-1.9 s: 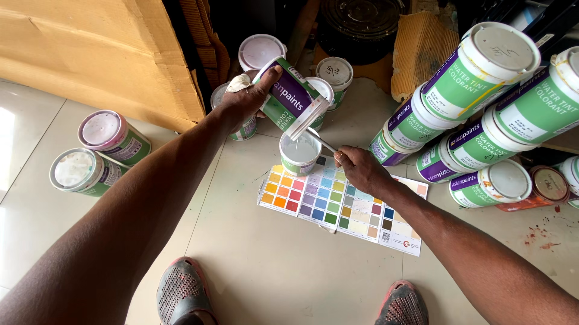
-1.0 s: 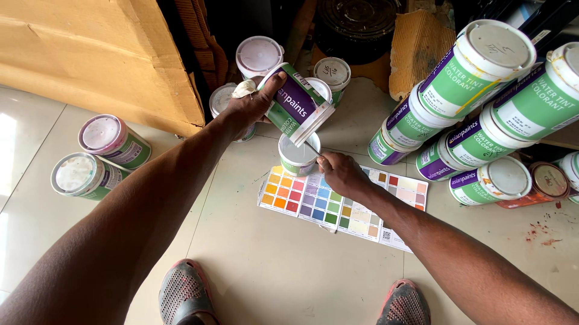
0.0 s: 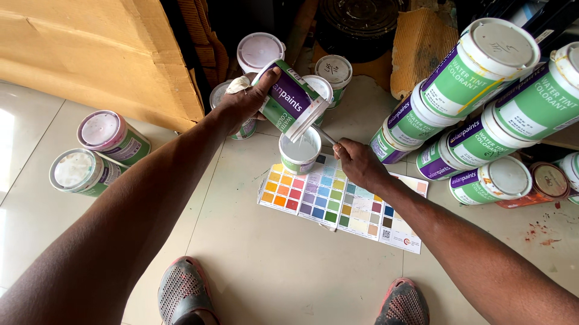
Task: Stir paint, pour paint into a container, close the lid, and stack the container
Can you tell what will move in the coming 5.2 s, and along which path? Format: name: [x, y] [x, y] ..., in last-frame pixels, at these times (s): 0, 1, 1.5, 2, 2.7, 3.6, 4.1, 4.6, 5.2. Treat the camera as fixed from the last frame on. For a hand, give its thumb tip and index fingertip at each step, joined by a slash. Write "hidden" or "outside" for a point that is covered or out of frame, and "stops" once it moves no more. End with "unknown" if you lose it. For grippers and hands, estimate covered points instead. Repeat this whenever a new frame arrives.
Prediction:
green and purple tub of white paint: [291, 99] [294, 98] [292, 96] [284, 92] [295, 103] [277, 91] [278, 92] [292, 98] [287, 95]
thin metal stirring rod: [326, 136] [324, 143] [310, 146] [321, 141] [331, 134] [318, 141] [319, 142] [322, 142] [317, 137]
left hand: [285, 67]/[275, 87] [287, 67]/[277, 84] [284, 66]/[274, 83] [266, 59]/[263, 75] [283, 70]/[282, 88] [261, 60]/[252, 74] [262, 61]/[244, 71] [275, 66]/[269, 85] [275, 62]/[268, 87]
right hand: [339, 145]/[336, 160] [339, 153]/[338, 167] [321, 156]/[320, 170] [336, 155]/[335, 168] [339, 144]/[340, 152] [339, 157]/[342, 170] [340, 157]/[345, 171] [334, 154]/[340, 166] [330, 145]/[327, 158]

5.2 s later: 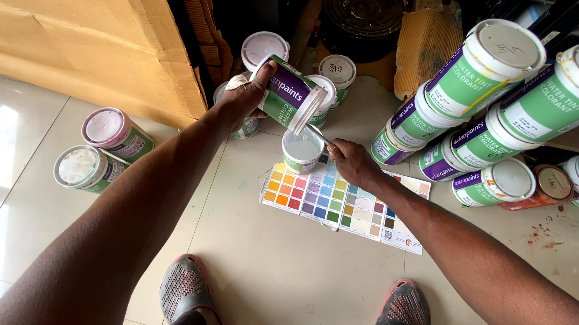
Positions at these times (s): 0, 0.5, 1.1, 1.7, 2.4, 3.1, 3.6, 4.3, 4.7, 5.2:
green and purple tub of white paint: [290, 94] [296, 99] [287, 96] [284, 92] [283, 91] [275, 96] [290, 100] [284, 94] [283, 96] [286, 101]
thin metal stirring rod: [320, 136] [320, 140] [323, 140] [317, 145] [319, 141] [332, 148] [327, 148] [316, 146] [310, 150] [315, 146]
left hand: [279, 61]/[272, 86] [285, 64]/[278, 88] [278, 59]/[270, 83] [265, 59]/[262, 80] [265, 59]/[266, 81] [259, 64]/[260, 87] [277, 69]/[271, 86] [267, 64]/[262, 85] [264, 64]/[265, 86] [271, 67]/[270, 94]
right hand: [333, 145]/[330, 158] [331, 148]/[329, 159] [334, 148]/[326, 163] [331, 157]/[324, 175] [332, 151]/[331, 168] [350, 159]/[352, 177] [352, 159]/[352, 177] [340, 157]/[343, 172] [314, 149]/[330, 159] [343, 90]/[324, 107]

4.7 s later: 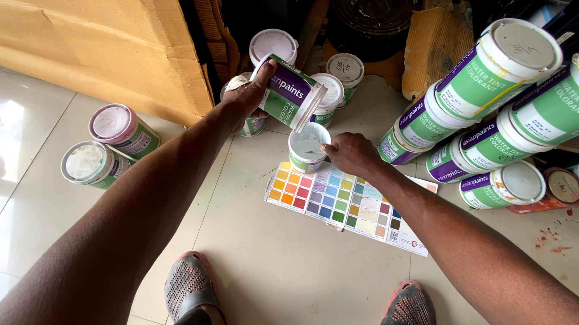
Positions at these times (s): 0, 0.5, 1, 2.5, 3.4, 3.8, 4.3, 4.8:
green and purple tub of white paint: [290, 94] [294, 99] [301, 98] [351, 96] [352, 96] [357, 94] [325, 89] [255, 106]
left hand: [273, 62]/[273, 84] [280, 65]/[277, 92] [282, 62]/[281, 90] [332, 72]/[312, 81] [328, 74]/[319, 81] [319, 60]/[330, 72] [283, 34]/[298, 64] [224, 58]/[234, 84]
right hand: [321, 148]/[336, 159] [351, 89]/[331, 106] [322, 73]/[330, 82] [404, 82]/[369, 105] [413, 84]/[373, 100] [420, 76]/[375, 96] [391, 46]/[350, 79] [301, 57]/[284, 92]

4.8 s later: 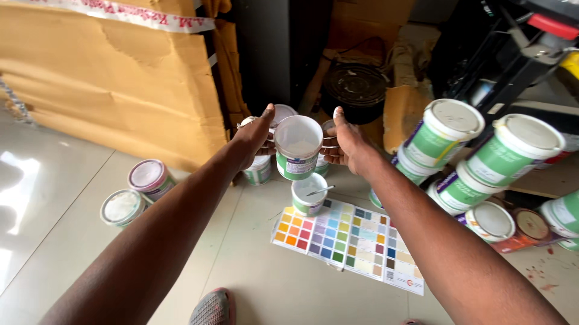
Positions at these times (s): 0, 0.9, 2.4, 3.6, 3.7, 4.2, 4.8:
green and purple tub of white paint: [298, 147] [277, 166] [269, 184] stops
white plastic lid with handwriting: [281, 134] [281, 134] [292, 142] [280, 172] [280, 174] [277, 179] [274, 178]
left hand: [276, 104]/[277, 125] [267, 142]/[265, 160] [280, 150]/[278, 147] [277, 192]/[274, 184] [271, 193]/[271, 185] [271, 206]/[270, 194] [266, 201]/[266, 190]
right hand: [342, 109]/[321, 136] [298, 139]/[302, 159] [315, 135]/[316, 141] [301, 145]/[296, 161] [293, 151]/[295, 165] [292, 169]/[291, 169] [294, 178]/[296, 169]

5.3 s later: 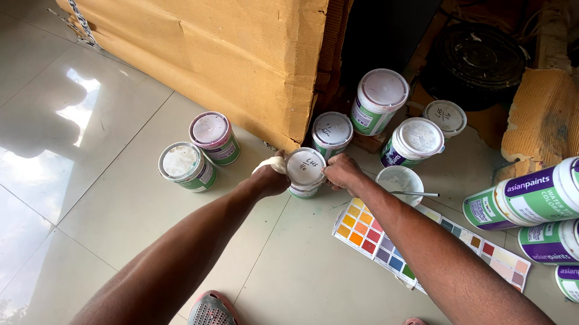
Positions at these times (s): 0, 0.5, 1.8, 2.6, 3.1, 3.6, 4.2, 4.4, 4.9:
green and purple tub of white paint: [306, 177] [306, 177] [301, 184] [334, 121] [339, 124] [339, 125] [334, 119] stops
white plastic lid with handwriting: [306, 166] [302, 173] [300, 176] [336, 110] [340, 112] [341, 114] [337, 107] stops
green and purple lidded colorant tub: [331, 135] [331, 135] [330, 150] [330, 159] [330, 159] [330, 159] [323, 157] stops
left hand: [288, 187]/[290, 150] [288, 170]/[282, 179] [270, 186]/[273, 187] [315, 95]/[310, 109] [333, 100]/[323, 112] [320, 103]/[319, 120] [303, 104]/[304, 124] [302, 105]/[304, 125] [291, 132]/[289, 141]
right hand: [322, 169]/[324, 169] [321, 161]/[321, 166] [347, 169]/[348, 158] [371, 90]/[361, 112] [379, 107]/[362, 125] [373, 125]/[355, 144] [338, 159]/[337, 156] [336, 161]/[335, 158] [320, 161]/[314, 159]

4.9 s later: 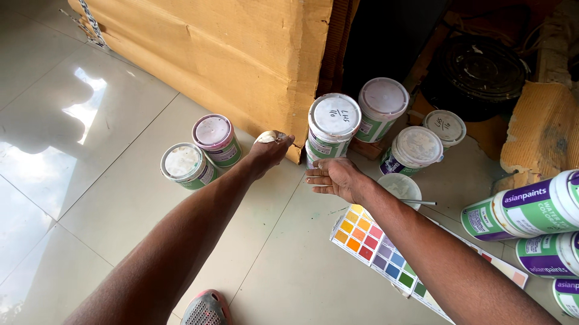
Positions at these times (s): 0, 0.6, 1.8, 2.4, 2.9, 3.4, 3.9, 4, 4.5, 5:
left hand: [292, 136]/[290, 144] [322, 178]/[317, 177] [376, 199]/[372, 191] [378, 195]/[369, 193] [376, 188]/[370, 192] [372, 189]/[366, 194] [374, 188]/[368, 194] [375, 192]/[368, 194] [377, 195]/[361, 185] [340, 195]/[333, 180]
right hand: [320, 165]/[314, 164] [341, 164]/[333, 163] [408, 185]/[375, 164] [384, 195]/[365, 167] [375, 195]/[366, 174] [372, 195]/[367, 179] [372, 193]/[367, 176] [374, 194]/[369, 173] [402, 171]/[385, 136] [365, 173]/[351, 157]

